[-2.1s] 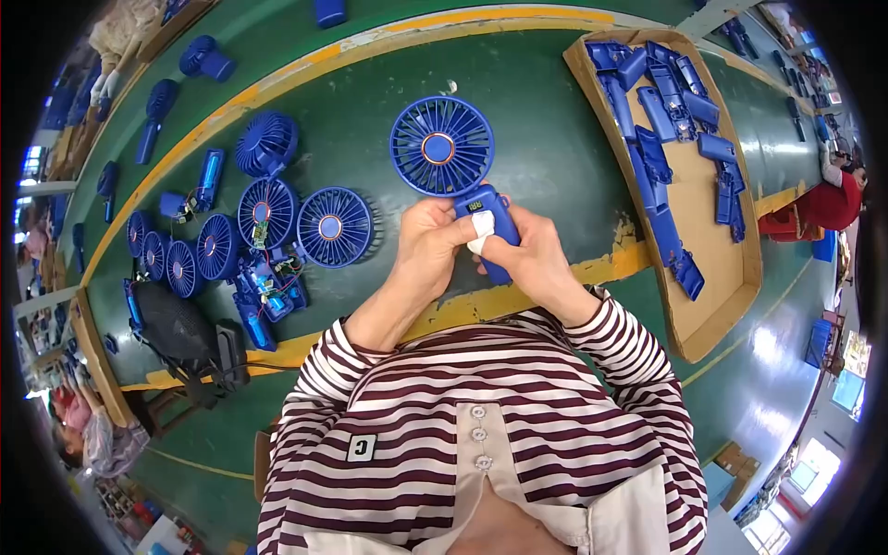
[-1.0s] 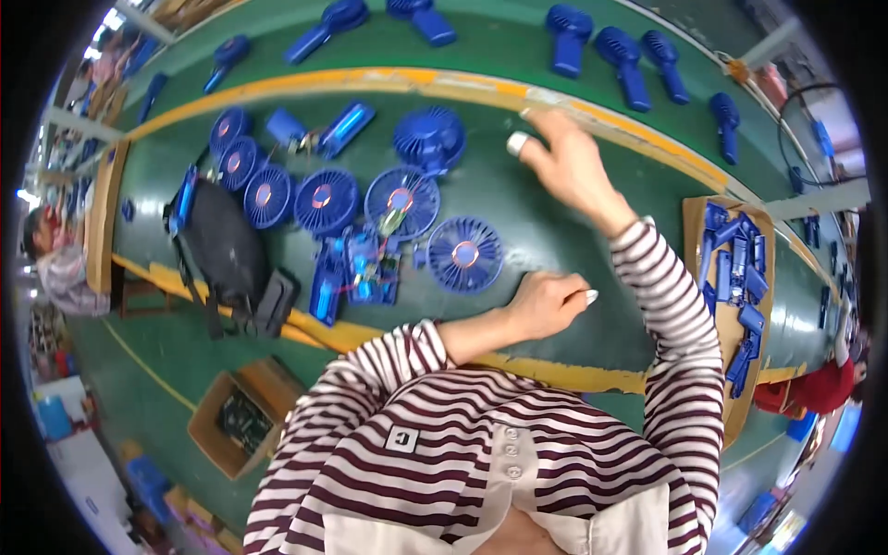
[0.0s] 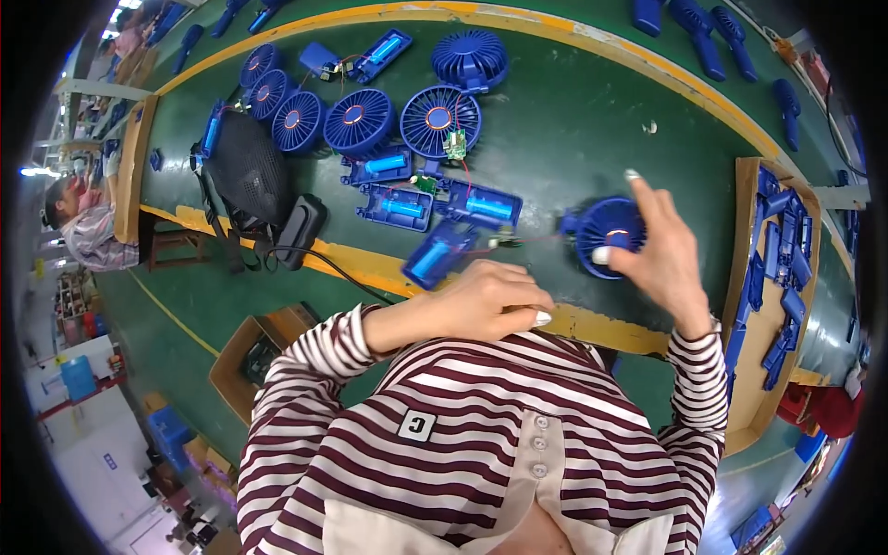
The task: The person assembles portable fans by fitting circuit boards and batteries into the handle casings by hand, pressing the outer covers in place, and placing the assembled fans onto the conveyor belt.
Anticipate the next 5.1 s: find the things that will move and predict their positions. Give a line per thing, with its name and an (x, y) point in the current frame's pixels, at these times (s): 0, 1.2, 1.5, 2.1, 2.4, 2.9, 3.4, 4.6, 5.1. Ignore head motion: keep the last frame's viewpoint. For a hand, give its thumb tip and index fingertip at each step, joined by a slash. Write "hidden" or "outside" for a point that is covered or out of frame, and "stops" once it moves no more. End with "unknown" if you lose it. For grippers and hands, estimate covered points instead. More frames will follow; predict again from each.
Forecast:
round blue fan head: (610, 237) (746, 230) (684, 220) (633, 192) (629, 158) (648, 204) (669, 240) (672, 276) (669, 272)
blue handle casing with battery: (438, 254) (564, 253) (572, 253) (571, 265) (554, 251) (560, 284) (561, 297) (551, 320) (553, 316)
small green circuit board: (502, 243) (648, 238) (643, 276) (632, 245) (625, 228) (595, 251) (597, 270) (574, 293) (574, 295)
left hand: (534, 314)/(549, 306) (593, 226)/(609, 228) (606, 248)/(608, 224) (610, 241)/(611, 238) (600, 201)/(605, 222) (607, 233)/(611, 249) (617, 259)/(612, 279) (613, 292)/(614, 294) (609, 298)/(609, 296)
right hand: (610, 253)/(635, 177) (777, 239)/(771, 205) (714, 190)/(699, 174) (660, 159)/(646, 146) (638, 241)/(651, 223) (605, 267)/(606, 243) (605, 303)/(612, 263) (591, 331)/(601, 297) (590, 328)/(601, 292)

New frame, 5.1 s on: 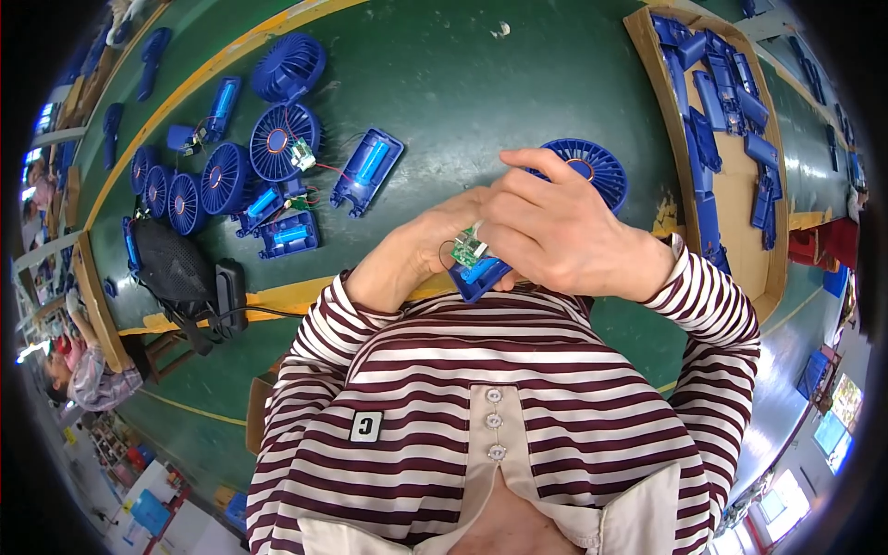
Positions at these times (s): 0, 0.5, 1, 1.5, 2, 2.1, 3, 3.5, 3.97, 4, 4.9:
round blue fan head: (583, 172) (567, 162) (460, 76) (479, 81) (489, 100) (491, 101) (491, 103) (489, 109) (493, 111) stops
blue handle casing with battery: (479, 272) (476, 267) (481, 183) (490, 196) (493, 211) (493, 214) (500, 215) (496, 220) stops
small green circuit board: (468, 250) (465, 244) (478, 200) (484, 197) (493, 187) (495, 177) (504, 171) (496, 177) (499, 186) (498, 186) (495, 179)
left hand: (520, 232)/(526, 227) (516, 201)/(526, 202) (462, 137)/(487, 134) (478, 145)/(499, 140) (475, 151)/(498, 154) (470, 150)/(496, 153) (477, 150)/(500, 157) (491, 169)/(505, 176) (495, 185)/(507, 178) (494, 186)/(506, 178) (491, 173)/(505, 173)
right hand: (505, 276)/(496, 234) (505, 273)/(498, 237) (505, 207)/(508, 201) (520, 201)/(517, 194) (528, 198)/(523, 184) (530, 186)/(526, 171) (534, 183)/(522, 163) (525, 197)/(520, 179) (521, 201)/(520, 188) (521, 202)/(522, 189) (524, 195)/(530, 191)

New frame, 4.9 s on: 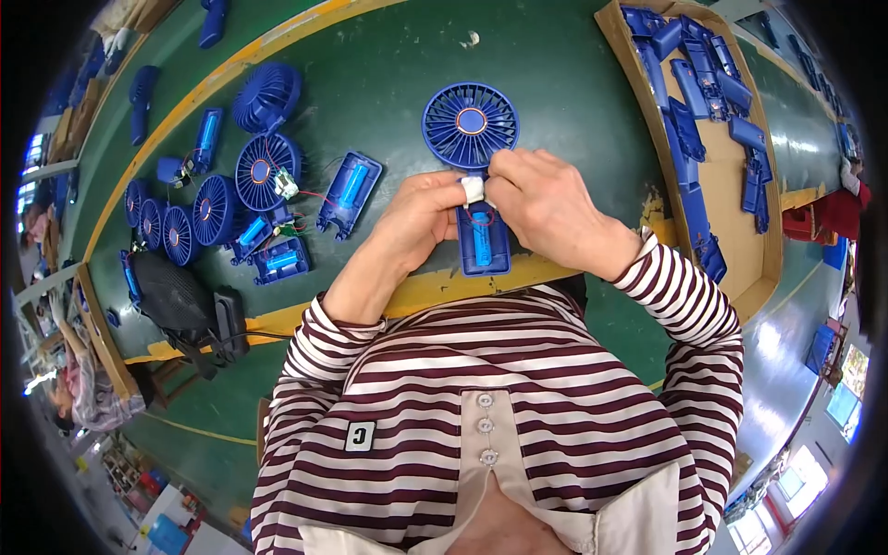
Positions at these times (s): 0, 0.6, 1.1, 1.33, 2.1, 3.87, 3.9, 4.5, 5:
round blue fan head: (470, 125) (430, 97) (404, 115) (410, 114) (445, 112) (475, 119) (474, 119) (452, 110) (442, 110)
blue handle casing with battery: (481, 236) (477, 203) (440, 205) (444, 202) (486, 218) (507, 216) (507, 216) (502, 204) (494, 212)
small green circuit board: (475, 191) (472, 170) (455, 175) (457, 170) hidden hidden hidden hidden hidden
blue handle cover: (687, 129) (687, 129) (687, 129) (687, 129) (514, 162) (498, 212) (497, 212) (495, 199) (492, 207)
left hand: (470, 186)/(485, 184) (468, 166)/(470, 159) (452, 176)/(467, 163) (454, 173)/(469, 162) (473, 170)/(487, 163) (488, 174)/(498, 174) (488, 175)/(498, 174) (470, 162)/(486, 160) (467, 166)/(489, 165)
right hand: (504, 206)/(509, 201) (501, 182)/(501, 151) (658, 197)/(661, 177) (726, 162)/(713, 122) (551, 179)/(538, 117) (487, 241)/(510, 181) (487, 241)/(509, 181) (489, 233)/(522, 178) (475, 214)/(477, 200)

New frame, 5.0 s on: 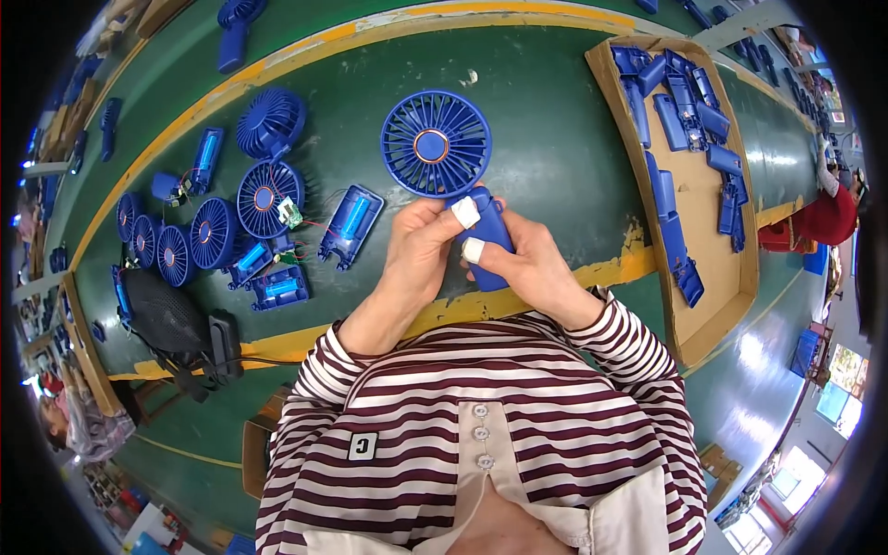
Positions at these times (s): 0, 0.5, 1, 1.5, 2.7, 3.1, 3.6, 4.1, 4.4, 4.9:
round blue fan head: (436, 143) (433, 146) (432, 138) outside outside stops
blue handle casing with battery: (484, 243) (482, 241) (479, 234) outside outside stops
blue handle cover: (484, 239) (483, 238) (480, 230) outside outside stops
round blue fan head: (271, 122) (271, 122) (271, 122) (271, 122) (313, 93) (476, 102) (535, 114) (529, 113) (521, 109) (517, 101)
blue handle casing with battery: (351, 225) (351, 225) (351, 225) (351, 225) (351, 225) (385, 189) (468, 211) (482, 211) (470, 209) (453, 217)
small green circuit board: (290, 214) (290, 214) (290, 214) (290, 214) (312, 203) (411, 208) (530, 205) (545, 215) (536, 210) (517, 202)
left hand: (467, 203)/(485, 201) (483, 223)/(486, 192) (480, 212)/(484, 182) (474, 209)/(481, 210) (457, 276)/(460, 262) (385, 233)/(398, 208) (393, 205)/(404, 167) (471, 238)/(484, 200) (470, 238)/(463, 200) (464, 228)/(468, 192)
right hand: (471, 247)/(472, 233) (481, 248)/(474, 235) (478, 236)/(474, 225) outside (316, 119)/(345, 57) (529, 92)/(451, 93) (582, 119)/(517, 103) (570, 120)/(517, 107) (564, 114)/(511, 103) (557, 120)/(539, 99)

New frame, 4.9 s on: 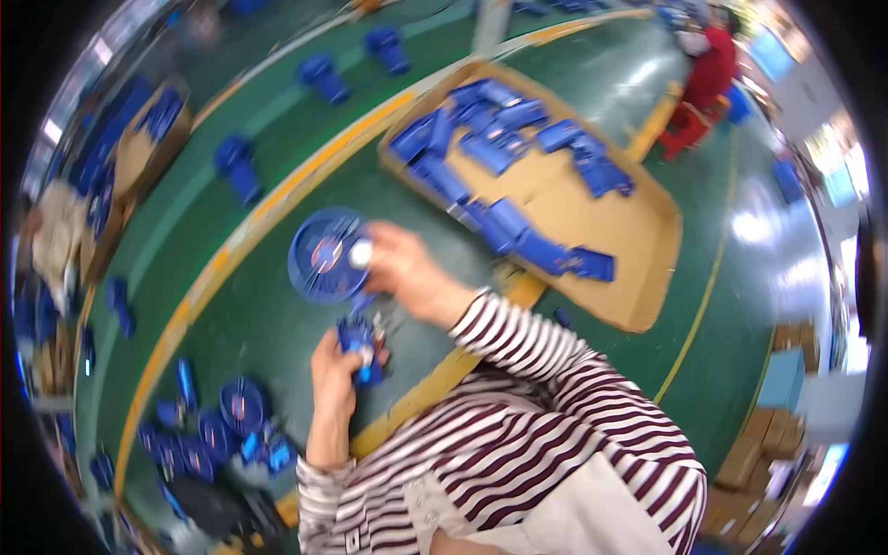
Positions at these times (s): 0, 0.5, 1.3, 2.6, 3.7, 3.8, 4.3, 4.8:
round blue fan head: (330, 255) (310, 286) (274, 297) (325, 293) (314, 301) (305, 302) (282, 306) (294, 314)
blue handle casing with battery: (361, 350) (351, 358) (327, 373) (364, 392) (359, 391) (357, 386) (349, 363) (360, 369)
small green circuit board: (379, 322) (355, 328) (337, 338) (323, 370) (323, 377) (324, 376) (331, 369) (334, 358)
left hand: (366, 356)/(358, 327) (346, 339)/(348, 324) (301, 335)/(318, 332) (355, 350)/(364, 349) (337, 344)/(344, 332) (327, 340)/(340, 328) (310, 338)/(328, 325) (318, 346)/(332, 335)
right hand: (359, 251)/(348, 239) (345, 275)/(331, 255) (339, 290)/(330, 270) (339, 355)/(323, 352) (347, 369)/(334, 364) (349, 367)/(337, 363) (353, 364)/(345, 360) (359, 346)/(343, 342)

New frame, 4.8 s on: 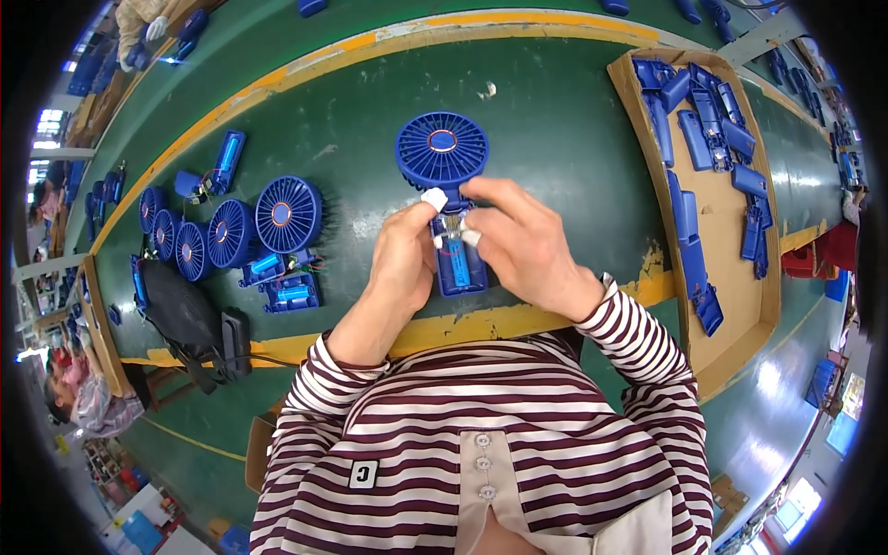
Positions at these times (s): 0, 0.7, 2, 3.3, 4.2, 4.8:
round blue fan head: (441, 150) (444, 156) (448, 167) (455, 171) (463, 170) (439, 145)
blue handle casing with battery: (459, 255) (464, 262) (470, 273) (468, 279) (475, 277) (467, 253)
small green circuit board: (454, 229) (464, 212) (462, 237) (459, 247) (469, 236) (461, 228)
left hand: (431, 202)/(453, 200) (434, 201)/(463, 199) (460, 235)/(472, 227) (466, 260)/(474, 235) (472, 229)/(478, 229) (453, 215)/(456, 208)
right hand: (488, 233)/(477, 218) (493, 212)/(479, 205) (483, 249)/(477, 235) (487, 255)/(484, 244) (496, 242)/(494, 237) (503, 261)/(492, 218)

